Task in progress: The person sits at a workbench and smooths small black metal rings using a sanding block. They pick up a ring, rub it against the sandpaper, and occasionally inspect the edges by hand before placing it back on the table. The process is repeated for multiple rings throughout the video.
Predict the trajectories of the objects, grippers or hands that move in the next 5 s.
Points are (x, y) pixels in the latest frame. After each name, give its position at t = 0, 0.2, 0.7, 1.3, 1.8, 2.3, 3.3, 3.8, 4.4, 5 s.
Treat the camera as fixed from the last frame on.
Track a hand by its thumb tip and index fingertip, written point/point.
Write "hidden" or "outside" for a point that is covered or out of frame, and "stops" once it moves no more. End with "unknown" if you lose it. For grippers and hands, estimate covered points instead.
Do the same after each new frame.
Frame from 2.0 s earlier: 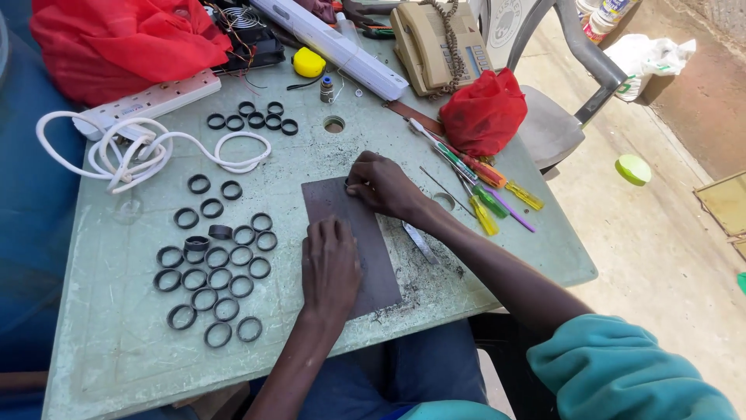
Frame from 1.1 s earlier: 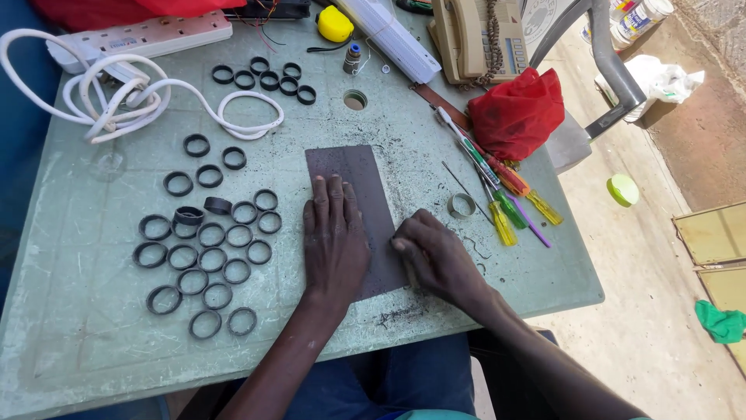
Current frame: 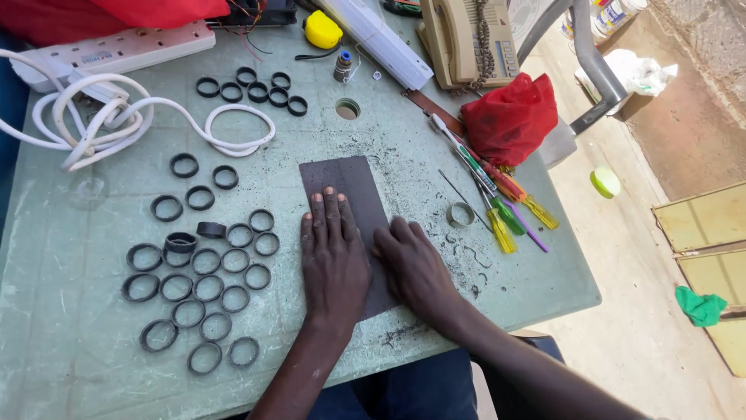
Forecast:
small black ring: hidden hidden hidden (375, 231) (375, 231) (375, 231) (375, 231) (375, 231) (375, 231) (417, 256)
right hand: (374, 248)/(382, 256) (374, 234)/(379, 236) (385, 259)/(379, 251) (383, 217)/(384, 204) (399, 257)/(385, 246) (403, 293)/(392, 295) (408, 295)/(398, 296) (388, 279)/(392, 281) (419, 193)/(420, 186) (405, 232)/(396, 228)

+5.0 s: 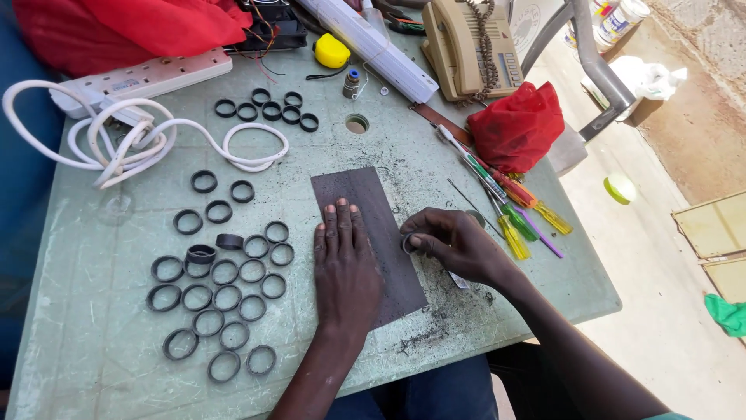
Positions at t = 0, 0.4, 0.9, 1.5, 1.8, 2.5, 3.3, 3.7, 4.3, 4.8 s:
small black ring: (410, 243) (398, 236) (386, 229) hidden hidden hidden hidden hidden hidden hidden
right hand: (408, 234)/(400, 231) (388, 256)/(384, 247) (401, 259)/(402, 259) (364, 185)/(371, 191) (398, 291)/(400, 296) (363, 217)/(374, 221) (374, 244)/(379, 250) (343, 165)/(355, 168) (382, 237)/(391, 235) (357, 177)/(363, 180)

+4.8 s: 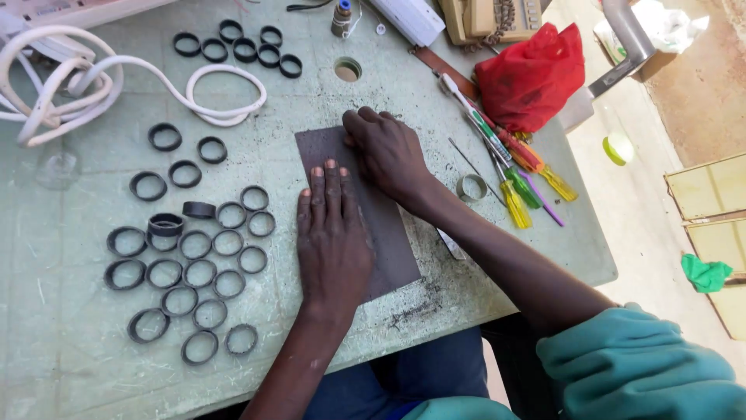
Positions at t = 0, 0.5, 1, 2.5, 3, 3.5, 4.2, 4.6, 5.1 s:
small black ring: hidden hidden hidden hidden (399, 267) (395, 201) (400, 262) hidden hidden
right hand: (347, 133)/(354, 136) (349, 129)/(351, 127) (360, 176)/(355, 156) (379, 227)/(386, 231) (394, 279)/(401, 279) (390, 179)/(398, 200) (399, 272)/(397, 272) (349, 133)/(355, 138) (348, 140)/(354, 144)

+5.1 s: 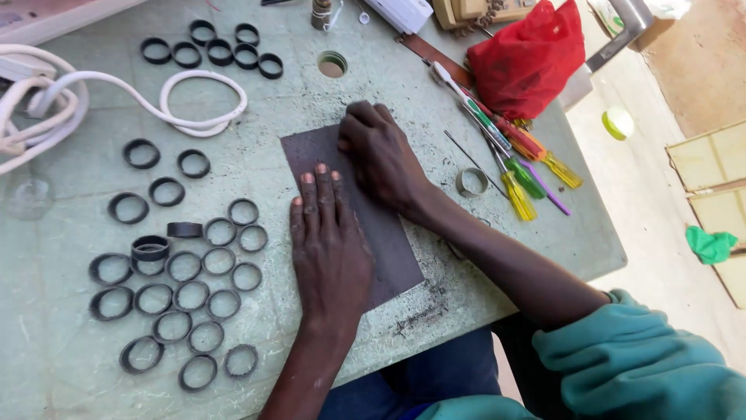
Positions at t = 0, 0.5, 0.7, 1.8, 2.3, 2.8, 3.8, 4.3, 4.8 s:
small black ring: hidden hidden hidden (436, 202) (481, 211) (478, 241) (437, 232) (446, 237) (447, 243)
flat silver utility blade: (449, 233) (449, 233) (449, 233) (449, 213) (450, 208) (464, 190) (477, 231) (472, 244) (475, 243)
left hand: (352, 216)/(337, 176) (358, 222)/(343, 180) (356, 217)/(339, 175) (446, 222)/(443, 179) (484, 229)/(480, 188) (483, 266)/(471, 221) (438, 243)/(436, 212) (450, 247)/(447, 221) (447, 247)/(448, 220)
right hand: (339, 139)/(345, 142) (355, 182)/(365, 183) (344, 105)/(355, 118) (439, 222)/(451, 221) (445, 220)/(455, 218) (468, 194)/(457, 187) (473, 223)/(464, 251) (471, 248)/(458, 260) (462, 240)/(457, 249)

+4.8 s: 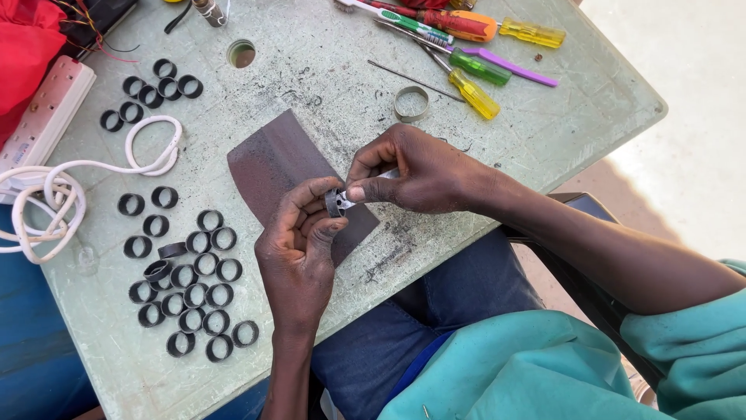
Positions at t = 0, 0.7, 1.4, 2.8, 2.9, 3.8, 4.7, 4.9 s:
small black ring: (335, 203) (309, 198) (329, 202) (326, 203) (327, 204) (316, 204) (321, 198) (320, 199)
flat silver utility blade: (353, 195) (351, 149) (360, 190) (357, 194) (353, 198) (352, 164) (347, 174) (344, 183)
left hand: (332, 207)/(329, 180) (303, 205)/(302, 172) (319, 208)/(333, 187) (313, 205)/(315, 173) (314, 202)/(326, 178) (305, 208)/(317, 180) (316, 214)/(323, 174) (317, 214)/(330, 178)
right hand: (345, 195)/(348, 204) (355, 150)/(357, 166) (347, 190)/(355, 201) (356, 189)/(360, 205) (357, 192)/(365, 212) (340, 172)/(351, 175) (333, 174)/(355, 185) (328, 189)/(355, 198)

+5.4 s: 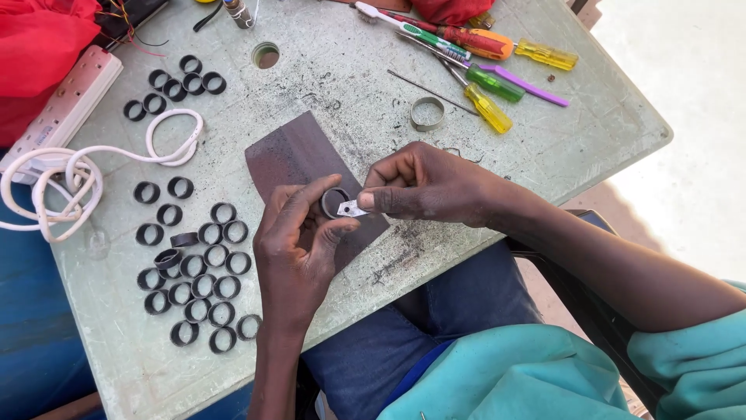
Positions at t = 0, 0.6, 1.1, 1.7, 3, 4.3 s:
small black ring: (335, 203) (344, 205) (349, 209) (336, 203) (348, 215) (352, 200)
flat silver utility blade: (357, 208) (362, 208) (365, 212) (367, 188) hidden (367, 206)
left hand: (350, 211)/(333, 171) (346, 213)/(344, 186) (348, 210)/(358, 197) (332, 204)/(337, 181) (329, 208)/(354, 200) (349, 205)/(357, 181)
right hand: (359, 204)/(367, 220) (359, 202)/(371, 230) (362, 200)/(381, 223) (375, 184)/(375, 205) (352, 191)/(362, 198) (363, 198)/(377, 222)

